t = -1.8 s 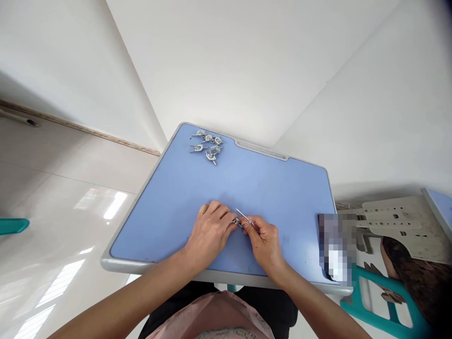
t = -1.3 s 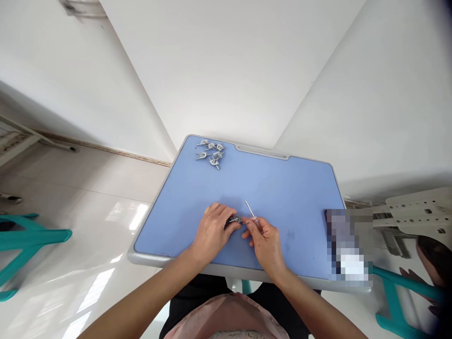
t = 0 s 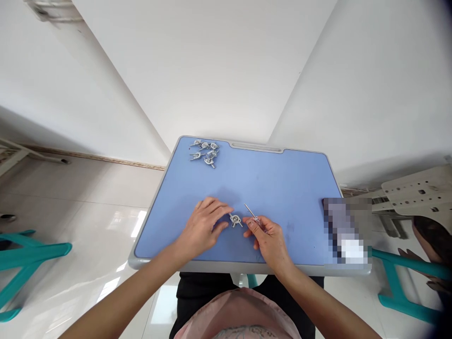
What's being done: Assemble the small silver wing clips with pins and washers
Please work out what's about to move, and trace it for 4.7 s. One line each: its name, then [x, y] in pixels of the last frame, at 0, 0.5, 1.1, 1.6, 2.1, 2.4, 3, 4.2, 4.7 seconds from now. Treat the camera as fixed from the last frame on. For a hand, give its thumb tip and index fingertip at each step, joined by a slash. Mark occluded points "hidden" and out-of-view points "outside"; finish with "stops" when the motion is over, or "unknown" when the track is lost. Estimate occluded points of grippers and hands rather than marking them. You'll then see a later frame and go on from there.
small clear-handled screwdriver: [254, 217] [257, 214] [253, 213] [251, 215] [250, 214] [255, 209] [255, 204] [258, 212] [256, 215]
left hand: [225, 220]/[234, 214] [235, 220]/[237, 220] [232, 216]/[236, 216] stops
right hand: [248, 219]/[242, 221] [247, 217]/[246, 223] [245, 215]/[243, 221] [244, 217]/[241, 220] [242, 219]/[240, 223] [245, 213]/[244, 217] [241, 208]/[240, 211] [241, 213]/[240, 213] [247, 210]/[244, 207]

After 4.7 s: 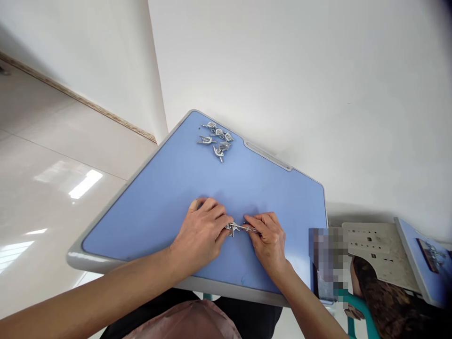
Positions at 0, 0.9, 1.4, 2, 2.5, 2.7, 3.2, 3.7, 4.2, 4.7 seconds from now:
small clear-handled screwdriver: [249, 228] [256, 212] [257, 209] [266, 213] stops
right hand: [246, 223]/[242, 218] [252, 223]/[245, 223] [246, 223]/[241, 224] [241, 228]/[237, 228] [240, 232]/[236, 233] [240, 232]/[235, 233] [239, 232]/[234, 232] [241, 226]/[235, 228] [238, 225]/[231, 227] [240, 232]/[228, 229]

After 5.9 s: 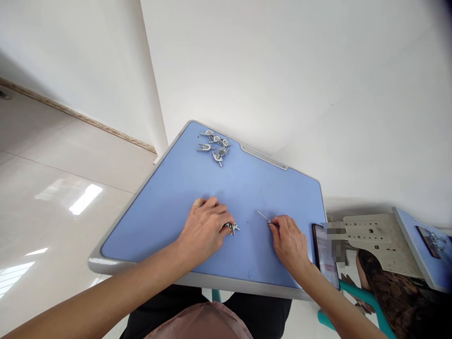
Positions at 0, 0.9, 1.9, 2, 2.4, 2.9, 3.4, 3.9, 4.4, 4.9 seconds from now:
small clear-handled screwdriver: [268, 220] [253, 224] [247, 223] [245, 223] [247, 224] [251, 226] [249, 226] [247, 233] [254, 231] [251, 231]
left hand: [229, 227]/[233, 229] [230, 226]/[233, 227] [230, 224]/[233, 226] [230, 224]/[233, 226] [231, 224]/[233, 226] [230, 224]/[232, 225] [226, 222]/[235, 222] [228, 228]/[241, 222] stops
right hand: [273, 224]/[273, 225] [264, 222]/[258, 227] [259, 229]/[255, 224] [258, 227]/[257, 225] [257, 231]/[257, 227] [261, 230]/[265, 233] [251, 232]/[263, 235] [256, 238]/[253, 234] [265, 234]/[257, 229] [265, 234]/[259, 232]

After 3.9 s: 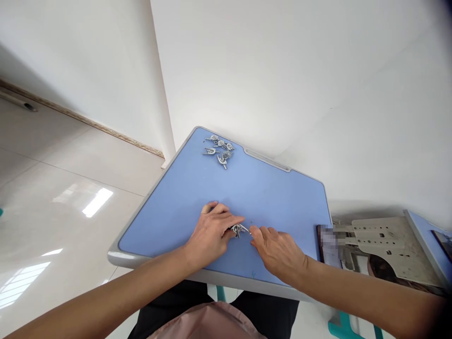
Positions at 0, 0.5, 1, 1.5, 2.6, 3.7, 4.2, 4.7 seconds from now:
small clear-handled screwdriver: [250, 232] [257, 230] [255, 230] [255, 227] [255, 227] [250, 227] [269, 212] [265, 230]
left hand: [232, 227]/[244, 221] [234, 228]/[245, 219] [234, 228]/[246, 219] [233, 228]/[246, 220] [233, 228]/[247, 221] [233, 227]/[248, 217] [234, 222]/[241, 205] [238, 226]/[243, 224]
right hand: [259, 237]/[256, 233] [268, 233]/[260, 228] [268, 233]/[262, 231] [273, 233]/[262, 229] [257, 232]/[261, 227] [252, 228]/[251, 234] [276, 217]/[269, 221] [269, 231]/[261, 232]

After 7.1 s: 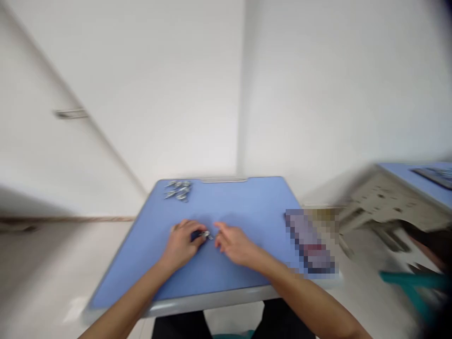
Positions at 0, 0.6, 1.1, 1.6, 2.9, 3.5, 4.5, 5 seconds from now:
small clear-handled screwdriver: hidden [207, 223] [199, 227] [201, 225] [201, 227] [193, 229] [198, 225] hidden
silver wing clip: [206, 234] [201, 234] [199, 234] [199, 233] [199, 234] [198, 232] stops
right hand: [215, 235]/[207, 227] [210, 220]/[207, 218] [202, 224]/[198, 223] [203, 223]/[199, 223] [199, 226]/[204, 228] [180, 200]/[206, 213] [204, 220]/[207, 220] unknown

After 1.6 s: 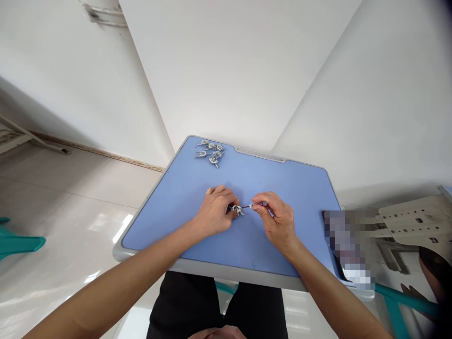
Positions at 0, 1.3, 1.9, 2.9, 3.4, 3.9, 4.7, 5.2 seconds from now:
small clear-handled screwdriver: [252, 205] [248, 206] [247, 208] [242, 202] hidden hidden [251, 205] [249, 201]
right hand: [254, 204]/[251, 202] [248, 205]/[249, 207] [246, 174]/[261, 194] [249, 199]/[252, 200] unknown

